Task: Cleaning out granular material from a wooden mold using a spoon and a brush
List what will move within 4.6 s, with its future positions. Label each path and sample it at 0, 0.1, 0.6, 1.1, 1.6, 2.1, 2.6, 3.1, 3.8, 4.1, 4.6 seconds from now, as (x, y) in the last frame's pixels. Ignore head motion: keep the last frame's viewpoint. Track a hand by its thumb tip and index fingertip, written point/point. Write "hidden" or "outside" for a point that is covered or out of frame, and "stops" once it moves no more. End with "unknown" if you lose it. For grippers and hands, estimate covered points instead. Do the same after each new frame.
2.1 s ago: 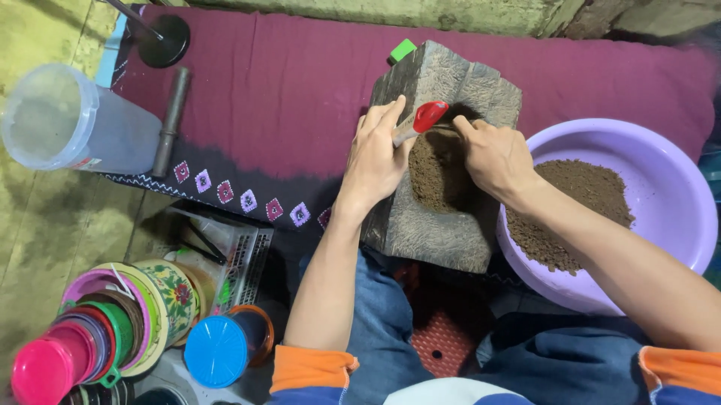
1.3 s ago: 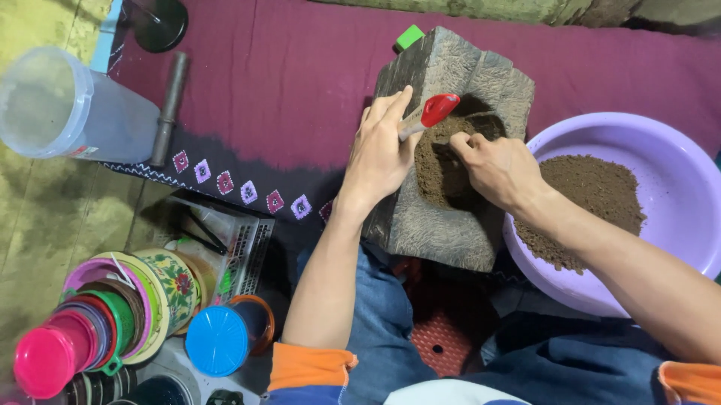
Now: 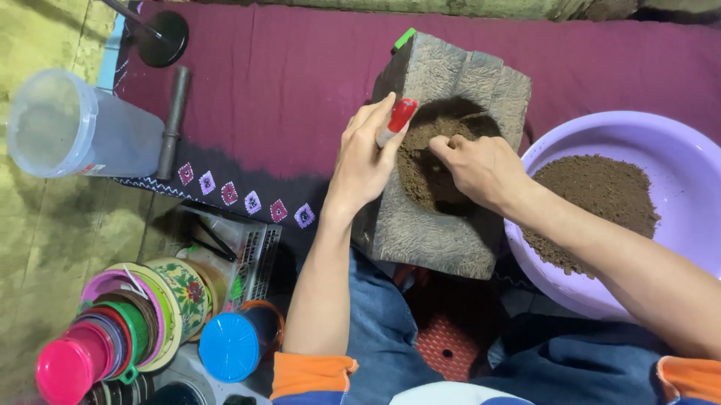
metal spoon: (439, 153) (445, 158) (432, 144) (439, 163) (437, 126) (451, 172) (420, 133) (442, 161) (416, 156) (418, 175) (428, 134)
right hand: (459, 150)/(449, 146) (471, 154)/(459, 152) (450, 142)/(437, 145) (466, 161)/(450, 162) (455, 137)/(446, 132) (479, 171)/(460, 165) (438, 141)/(432, 139) (467, 156)/(452, 152) (439, 152)/(425, 153) (448, 164)/(425, 167) (443, 138)/(438, 135)

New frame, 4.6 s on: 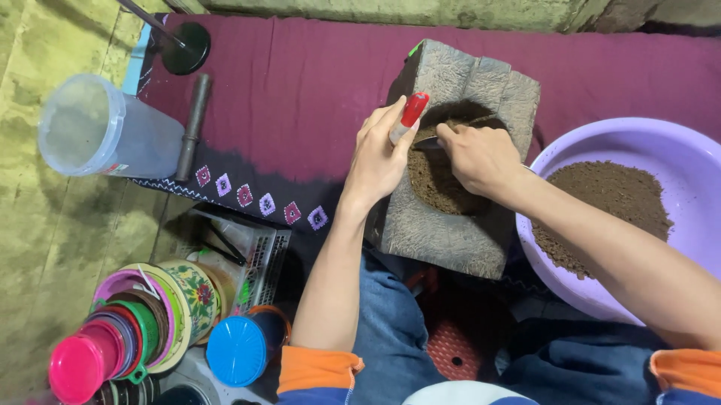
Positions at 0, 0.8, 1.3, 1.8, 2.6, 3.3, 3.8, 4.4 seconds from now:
metal spoon: (439, 138) (444, 148) (435, 174) (455, 142) (440, 143) (478, 143) (505, 173) (510, 110)
right hand: (454, 142)/(449, 140) (458, 144)/(452, 144) (445, 171)/(441, 172) (465, 140)/(460, 137) (450, 144)/(442, 142) (485, 146)/(481, 138) (507, 160)/(494, 161) (514, 101)/(506, 100)

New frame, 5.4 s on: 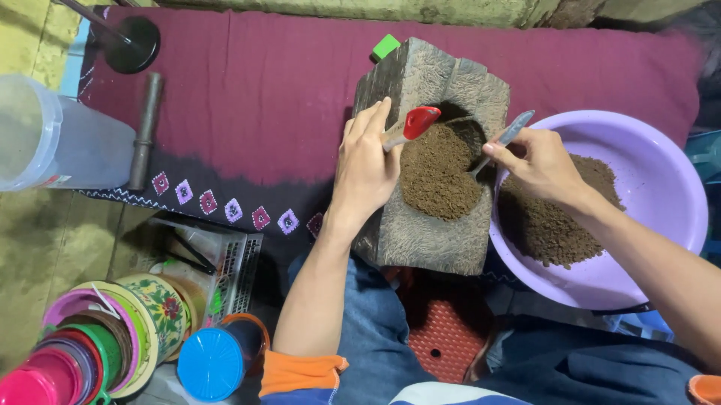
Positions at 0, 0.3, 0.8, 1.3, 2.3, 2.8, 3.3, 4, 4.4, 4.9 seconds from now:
red-handled paintbrush: (394, 137) (394, 137) (402, 144) (471, 187) (489, 152) (497, 162) (446, 160) (387, 156) (375, 152) (377, 155)
metal spoon: (496, 147) (500, 168) (506, 162) (535, 164) (672, 185) (652, 203) (614, 156) (502, 155) (506, 177) (500, 172)
left hand: (400, 142)/(387, 101) (400, 141)/(388, 102) (406, 146)/(403, 100) (498, 196)/(503, 138) (525, 155)/(508, 150) (521, 163)/(516, 139) (466, 137)/(472, 108) (397, 124)/(410, 105) (388, 117)/(407, 102) (390, 119)/(409, 101)
right hand: (488, 149)/(488, 151) (486, 175)/(486, 171) (496, 163)/(498, 159) (540, 159)/(535, 159) (679, 183)/(677, 179) (658, 187)/(660, 193) (625, 158)/(628, 152) (506, 155)/(501, 152) (502, 181)/(496, 178) (499, 168)/(488, 177)

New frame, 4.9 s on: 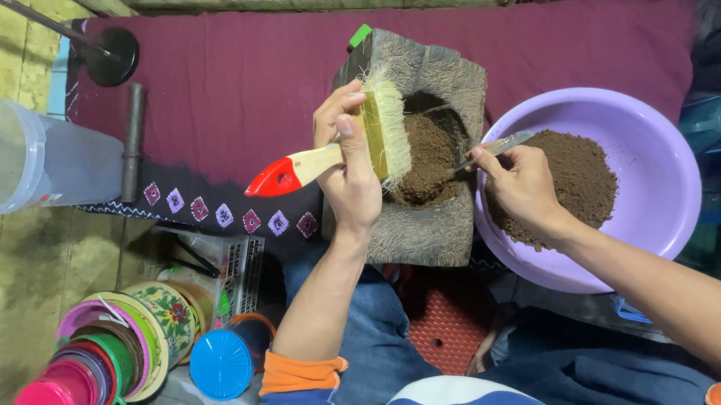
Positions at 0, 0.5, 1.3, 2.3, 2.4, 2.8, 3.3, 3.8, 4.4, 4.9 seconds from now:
red-handled paintbrush: (338, 153) (453, 208) (465, 182) (454, 150) (440, 145) (417, 153) (406, 146) (376, 148) (343, 150) (342, 148)
metal spoon: (479, 156) (559, 139) (668, 165) (649, 159) (643, 155) (698, 194) (667, 227) (584, 135) (481, 153) (466, 133)
left hand: (346, 115)/(367, 94) (493, 226)/(515, 206) (496, 178)/(500, 144) (487, 151)/(483, 111) (481, 140)/(470, 99) (445, 137)/(447, 97) (430, 119)/(433, 97) (373, 121)/(395, 92) (338, 122)/(364, 87) (335, 121)/(362, 89)
right hand: (477, 153)/(467, 162) (573, 132)/(562, 133) (690, 158)/(677, 165) (658, 153)/(660, 154) (650, 151)/(650, 150) outside/(717, 191) (687, 224)/(676, 222) (593, 136)/(584, 125) (490, 146)/(485, 148) (471, 136)/(465, 131)

